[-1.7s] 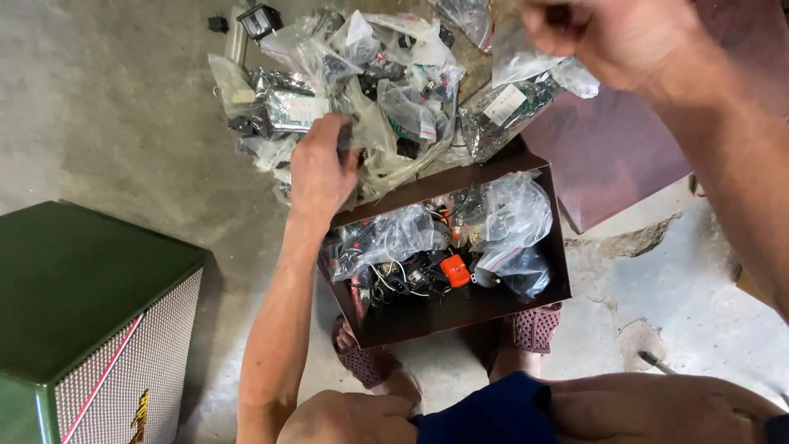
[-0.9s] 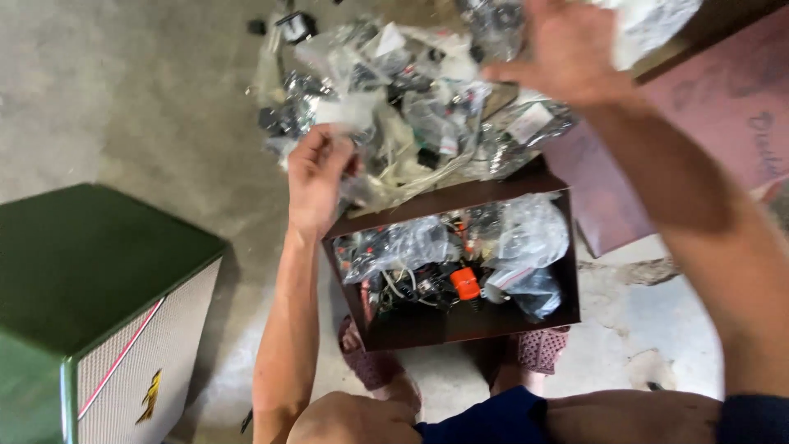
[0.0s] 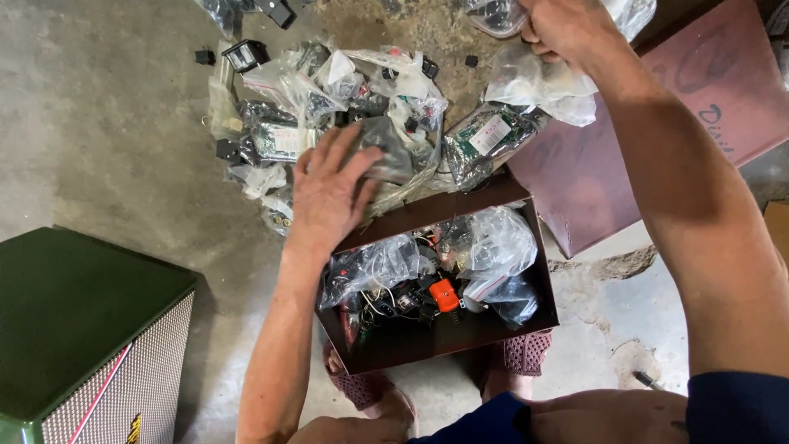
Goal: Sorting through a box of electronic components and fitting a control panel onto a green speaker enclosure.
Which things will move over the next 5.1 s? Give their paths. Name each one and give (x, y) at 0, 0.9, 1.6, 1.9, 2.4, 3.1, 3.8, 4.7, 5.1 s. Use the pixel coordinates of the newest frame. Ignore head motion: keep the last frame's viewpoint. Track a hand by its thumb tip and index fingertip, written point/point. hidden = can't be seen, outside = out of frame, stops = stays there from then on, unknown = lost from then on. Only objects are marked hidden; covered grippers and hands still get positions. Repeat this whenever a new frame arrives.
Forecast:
brown cardboard box: (434, 279) (434, 279) (434, 279) (434, 279) (438, 287) (457, 269) (426, 316) (433, 283) (433, 283)
large plastic bag of components: (364, 117) (357, 122) (298, 89) (279, 112) stops
bagged circuit board with white label: (489, 139) (489, 139) (489, 139) (470, 141) (467, 100) (508, 77) stops
clear bag of black and red parts: (370, 269) (370, 269) (370, 269) (370, 269) (370, 269) (370, 269) (370, 269) (370, 269) (334, 291)
crumpled clear plastic bag: (496, 243) (496, 243) (496, 243) (496, 243) (496, 243) (496, 243) (496, 243) (486, 215) (487, 214)
left hand: (375, 183)/(383, 152) (351, 185)/(364, 151) (308, 144)/(322, 106) (314, 170)/(296, 124) (343, 283)/(344, 266) (351, 273)/(345, 264) (329, 153)/(313, 162) (337, 347)/(314, 326) (295, 326)/(297, 327)
right hand: outside/(535, 36) (468, 63)/(473, 64) (492, 129)/(497, 125) (490, 161)/(468, 109) (444, 132)/(453, 122) (380, 191)/(372, 159) (449, 119)/(432, 107) (507, 230)/(549, 230) (506, 235)/(546, 222)

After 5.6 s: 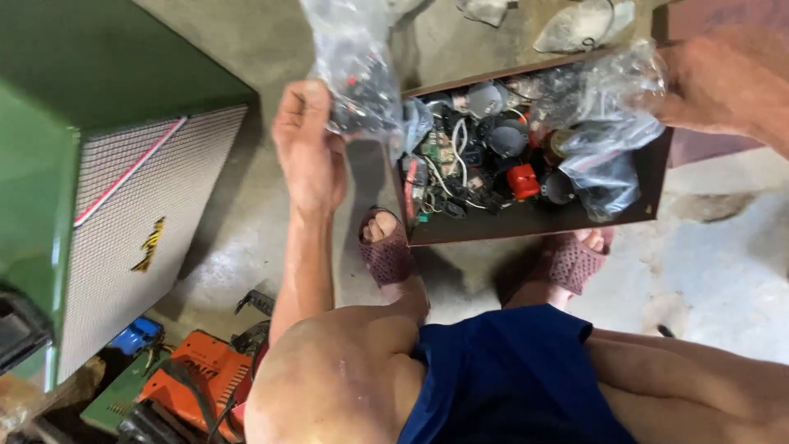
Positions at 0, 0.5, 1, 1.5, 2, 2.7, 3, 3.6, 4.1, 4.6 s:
clear bag of black and red parts: (357, 74) (418, 53) (431, 44) stops
clear bag of small dark parts: (561, 92) (561, 92) (534, 92) (502, 92) (486, 81) (417, 64) (490, 121) (489, 152) (488, 179) (488, 179)
crumpled clear plastic bag: (619, 86) (646, 99) (634, 102) (627, 115) (666, 119) stops
left hand: (322, 86)/(325, 99) (379, 98)/(382, 82) (585, 119)/(581, 93) (489, 93)/(490, 92) (489, 127)/(469, 100) (450, 105)/(436, 70) (501, 181)/(524, 145) (585, 154)/(584, 112) (559, 115)/(559, 74) outside
right hand: (634, 104)/(680, 106) (681, 77)/(708, 108) (668, 151)/(674, 149) (664, 141)/(670, 150) (600, 161)/(580, 105) (616, 127)/(632, 41) (677, 99)/(655, 53) outside outside outside

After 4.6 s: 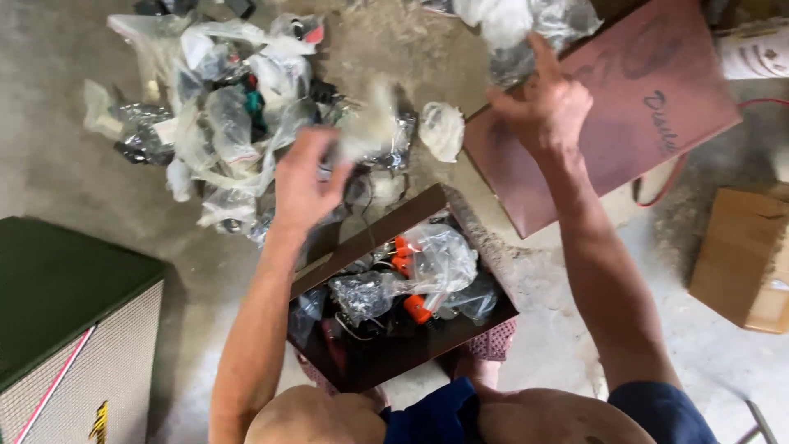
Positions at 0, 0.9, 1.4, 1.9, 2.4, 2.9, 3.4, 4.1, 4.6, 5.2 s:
frosted zip bag with barcode label: (367, 126) (312, 160) (313, 176) (309, 185) (300, 190) (301, 192) (305, 186) (315, 196) (316, 225) (321, 214)
left hand: (342, 160)/(338, 138) (306, 205)/(319, 209) (310, 222)/(323, 218) (307, 230)/(321, 226) (309, 244)/(315, 239) (306, 239)/(315, 237) (299, 242)/(311, 233) (294, 263)/(299, 254) (291, 284)/(297, 296) (315, 304)/(312, 286)
right hand: (496, 83)/(531, 36) (339, 212)/(348, 210) (345, 214)/(339, 212) (351, 214)/(354, 222) (337, 222)/(340, 225) (327, 245)/(352, 246) (344, 225)/(336, 221) (340, 246)/(339, 236) (315, 282)/(303, 257) (354, 248)/(348, 228)

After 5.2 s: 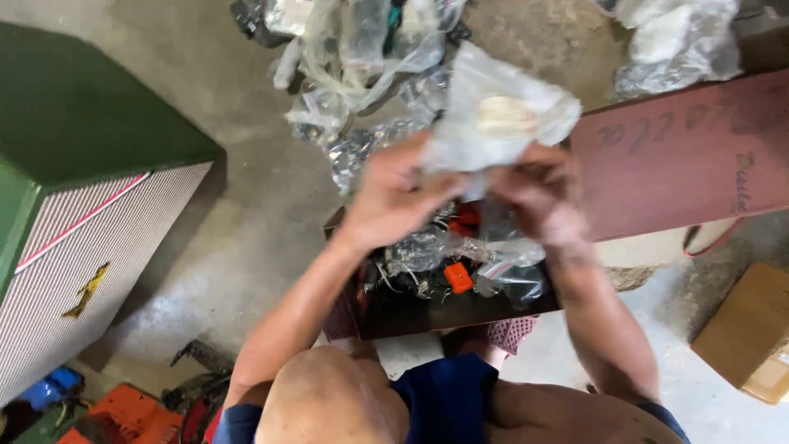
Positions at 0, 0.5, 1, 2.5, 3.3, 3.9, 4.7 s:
red rocker switch: hidden hidden hidden hidden (390, 140) (363, 139) (208, 247)
frosted zip bag with barcode label: (496, 117) (576, 209) hidden (575, 211) (575, 211) (575, 211) hidden
large plastic bag of components: (376, 43) (376, 43) (374, 48) (393, 78) (391, 82) (387, 66) (387, 66)
left hand: (471, 196)/(475, 178) (311, 102)/(301, 81) (323, 83)/(324, 93) (379, 142)/(381, 134) (368, 149)/(370, 129) (357, 157)/(341, 121) (210, 264)/(181, 236)
right hand: (486, 171)/(491, 149) (572, 234)/(575, 238) (521, 181)/(534, 156) (410, 132)/(398, 123) (415, 131)/(387, 125) (371, 138)/(366, 120) (227, 208)/(202, 223)

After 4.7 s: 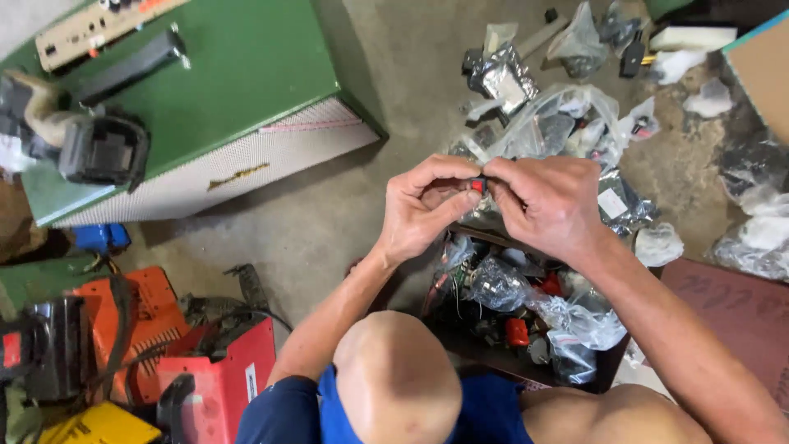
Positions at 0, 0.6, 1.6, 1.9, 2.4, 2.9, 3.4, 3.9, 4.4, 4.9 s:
gold control panel: (105, 25) (105, 25) (105, 25) (105, 25) (117, 12) (116, 4) outside outside outside outside
red rocker switch: (477, 186) (335, 175) (236, 141) (255, 114) (160, 82) (149, 71) (86, 25) (61, 24) (99, 38) (105, 34)
left hand: (477, 197)/(477, 170) (344, 185)/(345, 165) outside outside (75, 61)/(60, 30) (75, 54)/(53, 21) (20, 36)/(20, 44) (51, 86)/(63, 60) (33, 73)/(48, 34) (92, 87)/(77, 49)
right hand: (499, 170)/(485, 170) (344, 163)/(322, 141) (242, 154)/(230, 125) (258, 127)/(249, 98) (164, 100)/(156, 71) (148, 84)/(151, 69) (90, 37)/(88, 21) (76, 34)/(56, 10) (112, 51)/(105, 33) (114, 43)/(106, 25)

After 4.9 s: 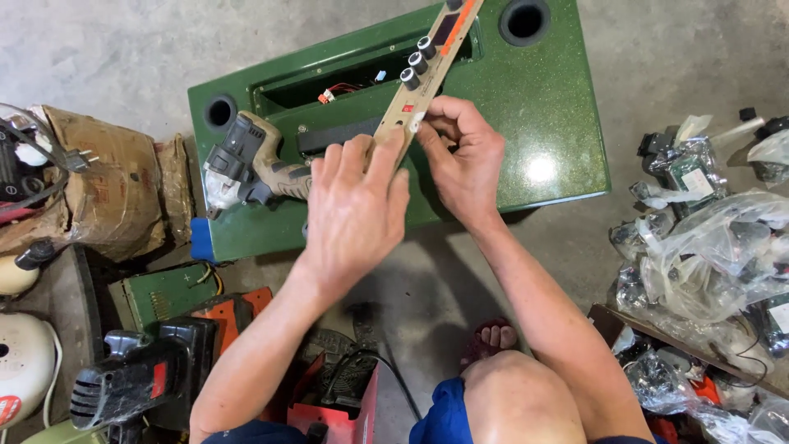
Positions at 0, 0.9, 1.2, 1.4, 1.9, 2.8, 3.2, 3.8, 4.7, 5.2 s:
gold control panel: (425, 74) (468, 49) (469, 49) (471, 52) (470, 54) (471, 55) (467, 51) (459, 48) (450, 42) (459, 50)
red rocker switch: (408, 110) (430, 119) (432, 118) (432, 121) (430, 123) (429, 124) (428, 122) (425, 122) (449, 121) (431, 123)
left hand: (403, 173)/(399, 132) (423, 180)/(418, 154) (423, 181)/(418, 154) (423, 182)/(418, 156) (421, 182)/(416, 157) (423, 185)/(416, 160) (424, 187)/(416, 163) (423, 189)/(402, 148) (413, 184)/(370, 124) (434, 201)/(383, 133)
right hand: (411, 119)/(416, 103) (429, 128)/(442, 110) (432, 128)/(442, 109) (434, 132)/(443, 112) (433, 135)/(442, 115) (433, 135)/(441, 114) (433, 134)/(440, 112) (436, 126)/(447, 109) (451, 128)/(467, 115) (440, 134)/(451, 117)

